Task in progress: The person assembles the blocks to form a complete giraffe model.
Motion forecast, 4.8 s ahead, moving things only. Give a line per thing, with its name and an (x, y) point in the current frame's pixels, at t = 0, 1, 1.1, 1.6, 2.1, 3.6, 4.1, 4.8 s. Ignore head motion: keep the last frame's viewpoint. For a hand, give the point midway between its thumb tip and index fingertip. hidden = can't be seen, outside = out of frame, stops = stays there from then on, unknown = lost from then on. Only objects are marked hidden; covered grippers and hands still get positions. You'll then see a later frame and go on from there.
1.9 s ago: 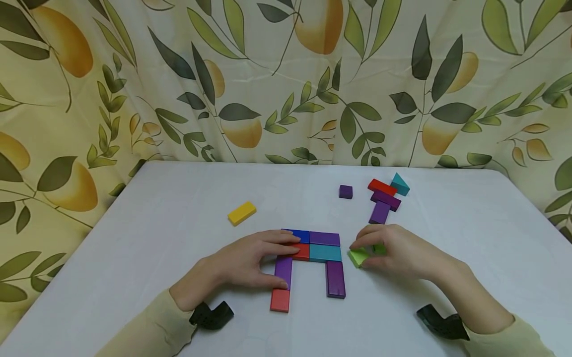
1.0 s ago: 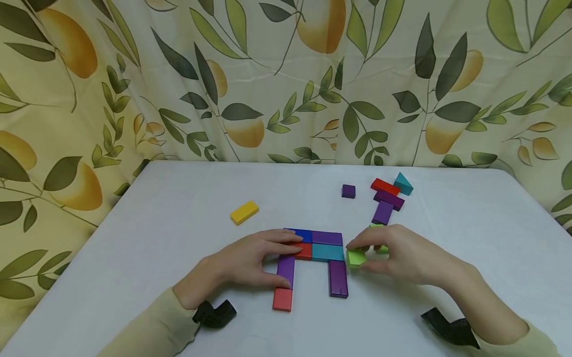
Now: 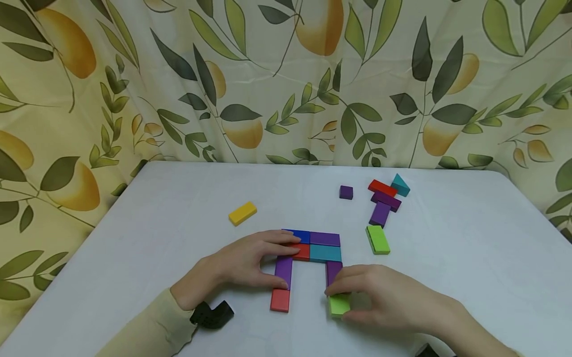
right hand: (342, 308) (340, 314) (339, 314) (339, 313) (338, 306) (372, 242) (378, 244) (381, 249)

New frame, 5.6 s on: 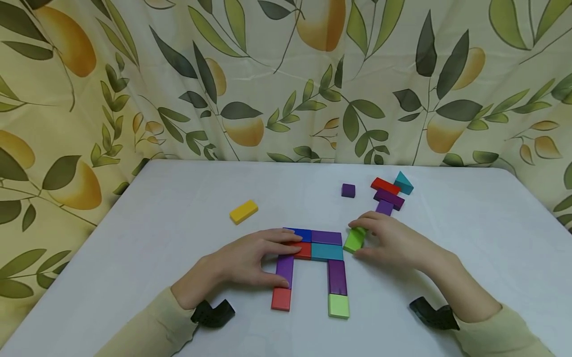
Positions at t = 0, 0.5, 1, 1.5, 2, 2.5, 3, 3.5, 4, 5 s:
violet rectangular block: (384, 208) (384, 208) (384, 208) (384, 208) (384, 208) (381, 214) (381, 215) (380, 216) (375, 216) (361, 217)
right hand: (360, 241) (360, 241) (360, 241) (360, 244) (362, 240) (384, 219) (390, 220) (388, 221) (384, 219) (367, 216)

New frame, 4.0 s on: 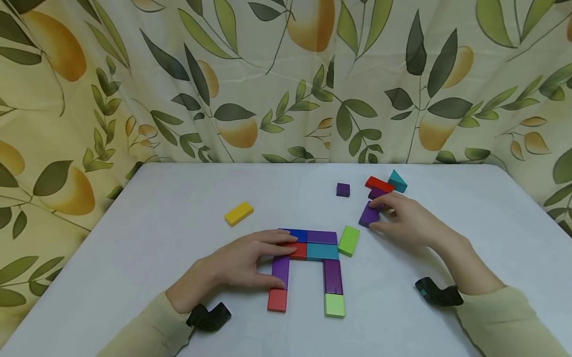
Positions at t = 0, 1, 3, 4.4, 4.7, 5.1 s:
violet rectangular block: (369, 214) (356, 216) stops
right hand: (378, 217) (362, 214) (357, 224) (379, 205) (385, 202) (383, 203)

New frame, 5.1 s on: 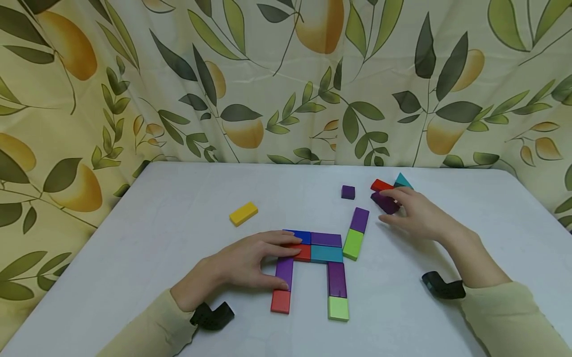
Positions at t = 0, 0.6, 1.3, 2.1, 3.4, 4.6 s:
dark purple rectangular block: (385, 202) (376, 201) (369, 201) stops
right hand: (389, 207) (385, 202) (379, 198) (375, 200) (373, 200) (390, 191)

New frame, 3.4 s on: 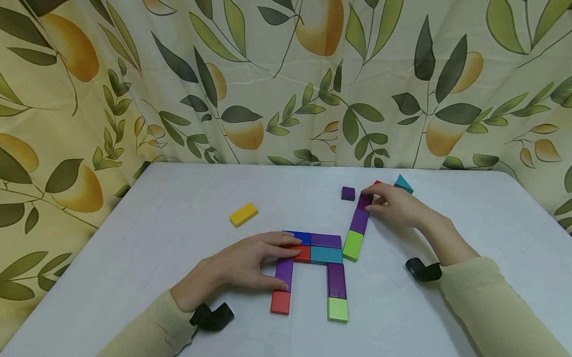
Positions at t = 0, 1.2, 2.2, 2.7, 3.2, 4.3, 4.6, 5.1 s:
right hand: (373, 201) (390, 193) (389, 194) (387, 184) (380, 184) (380, 185) (381, 182) (369, 180)

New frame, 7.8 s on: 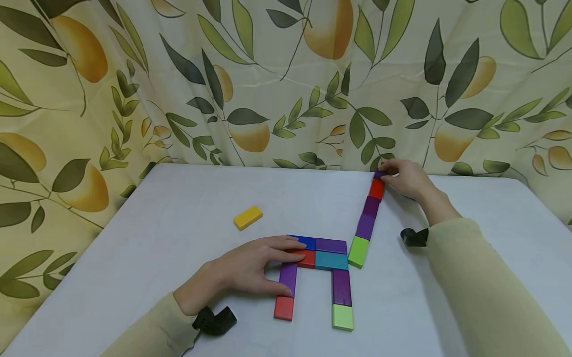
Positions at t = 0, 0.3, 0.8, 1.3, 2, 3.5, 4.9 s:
teal triangular block: (412, 189) (412, 189) (412, 189) (412, 189) (411, 192) (400, 185) (398, 183)
right hand: (390, 174) (390, 176) (393, 174) (410, 175) (416, 184) (410, 181) (404, 181)

